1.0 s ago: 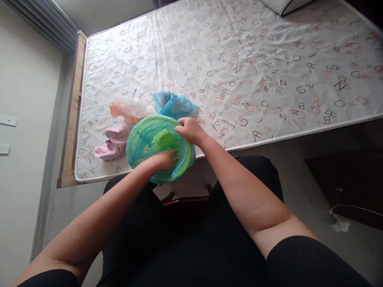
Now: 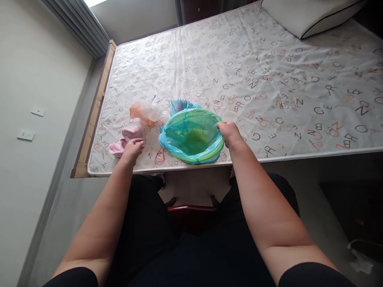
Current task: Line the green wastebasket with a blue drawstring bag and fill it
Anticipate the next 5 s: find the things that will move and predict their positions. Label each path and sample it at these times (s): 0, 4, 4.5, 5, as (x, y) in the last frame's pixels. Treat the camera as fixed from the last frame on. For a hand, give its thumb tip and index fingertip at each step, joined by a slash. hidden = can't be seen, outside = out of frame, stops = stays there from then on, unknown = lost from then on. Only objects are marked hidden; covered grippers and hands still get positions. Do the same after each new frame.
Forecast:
green plastic wastebasket: (193, 136) (183, 141) stops
blue drawstring bag: (191, 137) (181, 143) stops
left hand: (144, 143)/(145, 140) (179, 131)/(183, 131) (167, 148)/(168, 147) unknown
right hand: (216, 127)/(218, 127) (204, 125)/(202, 118) (205, 121)/(204, 129) (202, 135)/(203, 133)

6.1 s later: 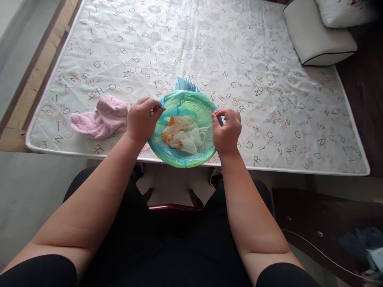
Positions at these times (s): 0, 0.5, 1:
left hand: (161, 110)/(161, 110) (175, 123)/(175, 123) (181, 128)/(182, 127)
right hand: (216, 115)/(215, 119) (196, 126)/(196, 130) (198, 124)/(202, 127)

